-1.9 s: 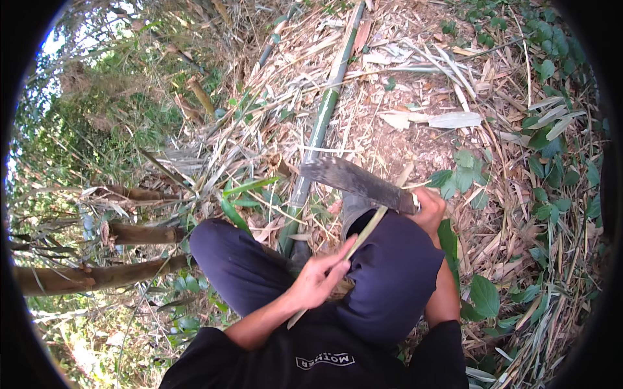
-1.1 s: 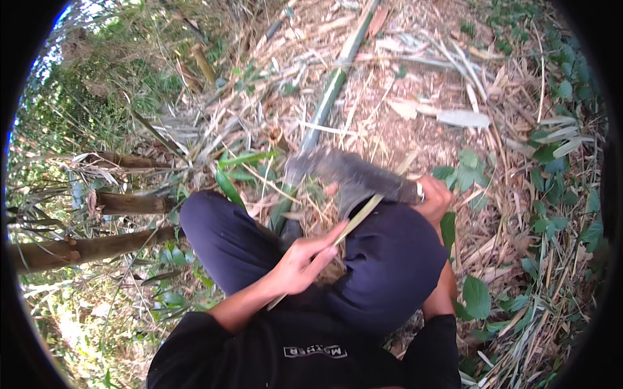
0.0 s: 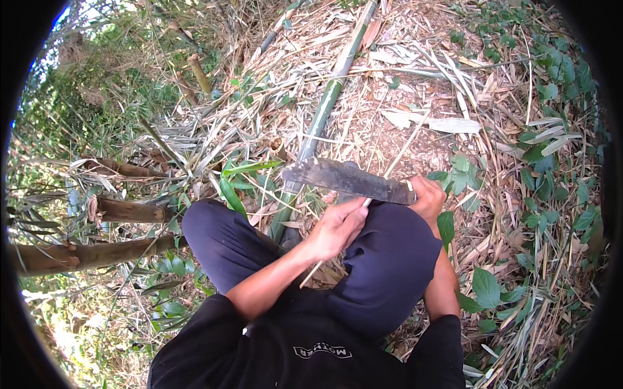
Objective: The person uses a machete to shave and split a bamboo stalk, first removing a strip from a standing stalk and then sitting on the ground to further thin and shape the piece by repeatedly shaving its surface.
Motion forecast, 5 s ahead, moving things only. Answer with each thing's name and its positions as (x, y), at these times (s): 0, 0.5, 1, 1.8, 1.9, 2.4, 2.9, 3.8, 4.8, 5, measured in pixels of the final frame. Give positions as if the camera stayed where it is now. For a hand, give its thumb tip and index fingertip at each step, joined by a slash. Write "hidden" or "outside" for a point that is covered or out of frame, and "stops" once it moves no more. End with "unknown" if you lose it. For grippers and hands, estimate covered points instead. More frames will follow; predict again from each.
machete: (358, 182) (347, 187) (372, 177) (343, 184) (345, 188) (346, 192) (342, 176) (386, 147) (390, 168) (371, 181)
thin pale bamboo strip: (367, 202) (353, 203) (329, 269) (369, 179) (364, 192) (313, 253) (344, 182) (270, 201) (357, 176) (371, 176)
left hand: (364, 207)/(375, 192) (355, 210)/(359, 197) (319, 282)/(328, 256) (360, 190)/(370, 188) (356, 205)/(363, 207) (304, 286)/(310, 257) (335, 191)/(346, 197) (274, 208)/(270, 174) (352, 165)/(368, 162) (361, 173)/(375, 169)
right hand: (390, 193)/(415, 193) (386, 192)/(412, 188) (394, 196)/(418, 198) (380, 195)/(406, 189) (381, 196)/(406, 190) (389, 197)/(412, 197) (375, 192)/(400, 186) (401, 183)/(410, 187) (427, 191)/(434, 192) (413, 201)/(425, 200)

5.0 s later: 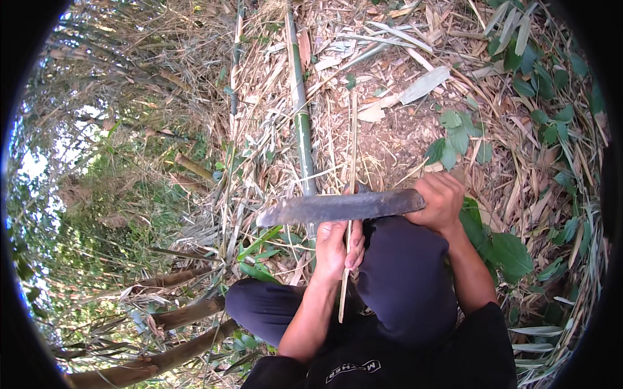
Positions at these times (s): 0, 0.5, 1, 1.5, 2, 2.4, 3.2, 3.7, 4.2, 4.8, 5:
machete: (358, 205) (353, 223) (346, 230) (338, 225) (339, 224) (347, 222) (343, 223) (350, 220) (336, 230) (340, 221) (344, 224)
thin pale bamboo strip: (350, 204) (358, 231) (356, 222) (351, 200) (346, 198) (349, 259) (341, 206) (343, 285) (340, 200) (345, 204) (352, 209)
left hand: (338, 209)/(352, 195) (346, 247)/(359, 226) (347, 251)/(351, 226) (343, 217)/(352, 199) (339, 215)/(339, 189) (339, 276)/(347, 252) (333, 228)/(338, 200) (335, 295)/(342, 272) (333, 218)/(333, 189) (338, 226)/(340, 201) (342, 236)/(345, 212)
right hand: (410, 200)/(422, 192) (405, 216)/(416, 200) (398, 208)/(415, 199) (394, 214)/(407, 198) (389, 210)/(405, 196) (400, 213)/(414, 195) (398, 211)/(406, 195) (399, 209)/(415, 198) (384, 213)/(399, 194) (389, 202)/(405, 193) (390, 202)/(404, 191)

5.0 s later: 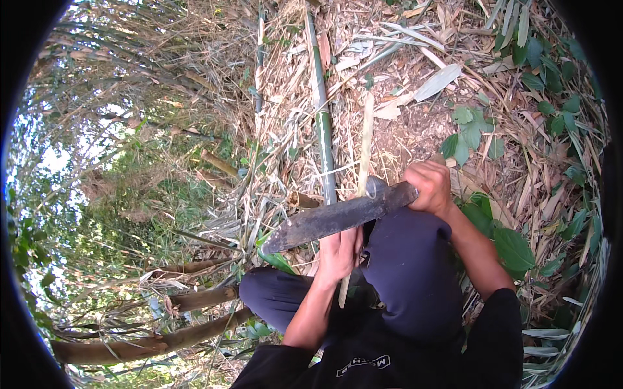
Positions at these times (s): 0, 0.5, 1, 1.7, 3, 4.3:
machete: (355, 212) (349, 221) (353, 213) (413, 140) (436, 163) (438, 170)
thin pale bamboo strip: (361, 196) (360, 195) (366, 202) (328, 219) (299, 209) (296, 210)
left hand: (351, 221)/(356, 200) (355, 213)/(350, 186) (354, 231)/(358, 209) (329, 228)/(323, 208) (285, 197)/(295, 185) (289, 199)/(298, 192)
right hand: (399, 193)/(412, 182) (391, 195)/(405, 183) (398, 193)/(414, 182) (426, 174)/(434, 179) (404, 207)/(418, 211) (397, 220)/(411, 224)

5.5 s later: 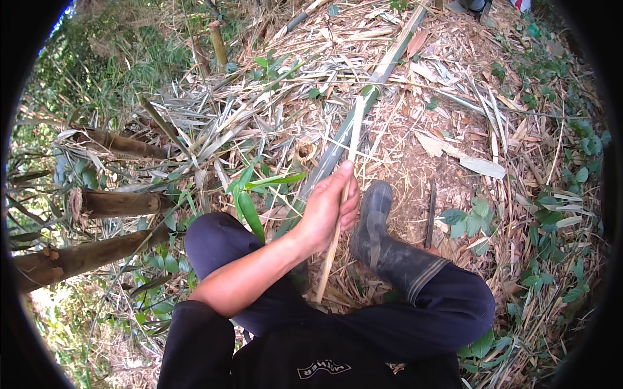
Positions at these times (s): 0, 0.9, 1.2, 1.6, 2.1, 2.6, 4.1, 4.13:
machete: (430, 219) (433, 214) (463, 182) (374, 206) (366, 238) (373, 250) (436, 184) (434, 190)
thin pale bamboo strip: (345, 194) (350, 236) (360, 233) (390, 209) (396, 220) (391, 229) (320, 321) (309, 315)
left hand: (345, 162)/(353, 192) (373, 198)/(382, 187) (373, 201)/(385, 188) (389, 210)/(390, 227) (386, 246)/(392, 224) (378, 271)/(380, 248) (322, 320)/(317, 319) (314, 315)/(312, 316)
right hand: (361, 226)/(370, 235) (424, 238)/(428, 248) (448, 204)/(446, 206) (420, 215)/(434, 216) (417, 232)/(430, 233) (423, 238)/(432, 240) (432, 229)/(439, 237) (435, 231)/(441, 238)

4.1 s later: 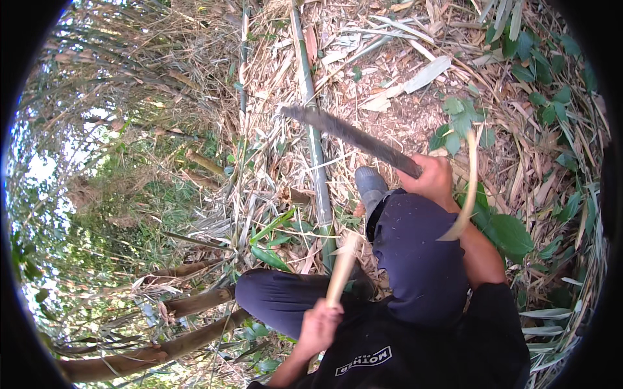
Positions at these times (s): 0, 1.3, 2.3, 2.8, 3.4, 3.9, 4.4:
machete: (367, 143) (327, 196) (355, 135) (329, 190) (346, 180) (332, 192) (345, 208)
thin pale bamboo strip: (331, 303) (336, 196) (359, 274) (347, 196) (332, 272) (334, 211) (349, 266)
left hand: (330, 301)/(338, 304) (338, 202)/(346, 215) (359, 275)/(360, 274) (350, 197)/(358, 193) (349, 286)/(353, 267) (334, 202)/(345, 213) (356, 260)/(359, 242)
right hand: (398, 171)/(416, 169) (376, 185)/(387, 169) (386, 166)/(403, 165) (372, 187)/(387, 169) (382, 171)/(397, 167) (378, 182)/(387, 167) (380, 187)/(398, 165)

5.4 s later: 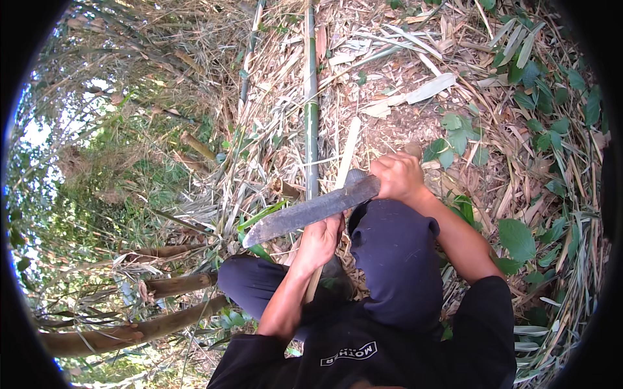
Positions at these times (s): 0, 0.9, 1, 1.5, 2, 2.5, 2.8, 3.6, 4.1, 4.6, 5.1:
machete: (329, 204) (348, 146) (347, 146) (328, 185) (351, 144) (334, 194) (360, 142) (375, 124) (412, 73) (338, 87) (358, 83)
thin pale bamboo strip: (334, 208) (347, 275) (326, 267) (338, 202) (320, 233) (336, 211) (335, 252) (362, 266) (317, 209) (330, 227) (344, 230)
left hand: (334, 208)/(343, 218) (349, 263)/(352, 272) (329, 258)/(341, 264) (342, 188)/(348, 201) (323, 221)/(336, 225) (339, 203)/(345, 214) (338, 248)/(344, 251) (366, 259)/(370, 251) (308, 177)/(331, 180) (337, 192)/(347, 224) (337, 194)/(361, 214)
right hand: (368, 186)/(378, 174) (376, 167)/(388, 168) (380, 165)/(390, 166) (368, 187)/(384, 170) (378, 166)/(392, 167) (374, 188)/(388, 172) (385, 163)/(397, 164) (390, 161)/(398, 164) (404, 115)/(410, 128) (345, 134)/(363, 133) (362, 123)/(374, 129)

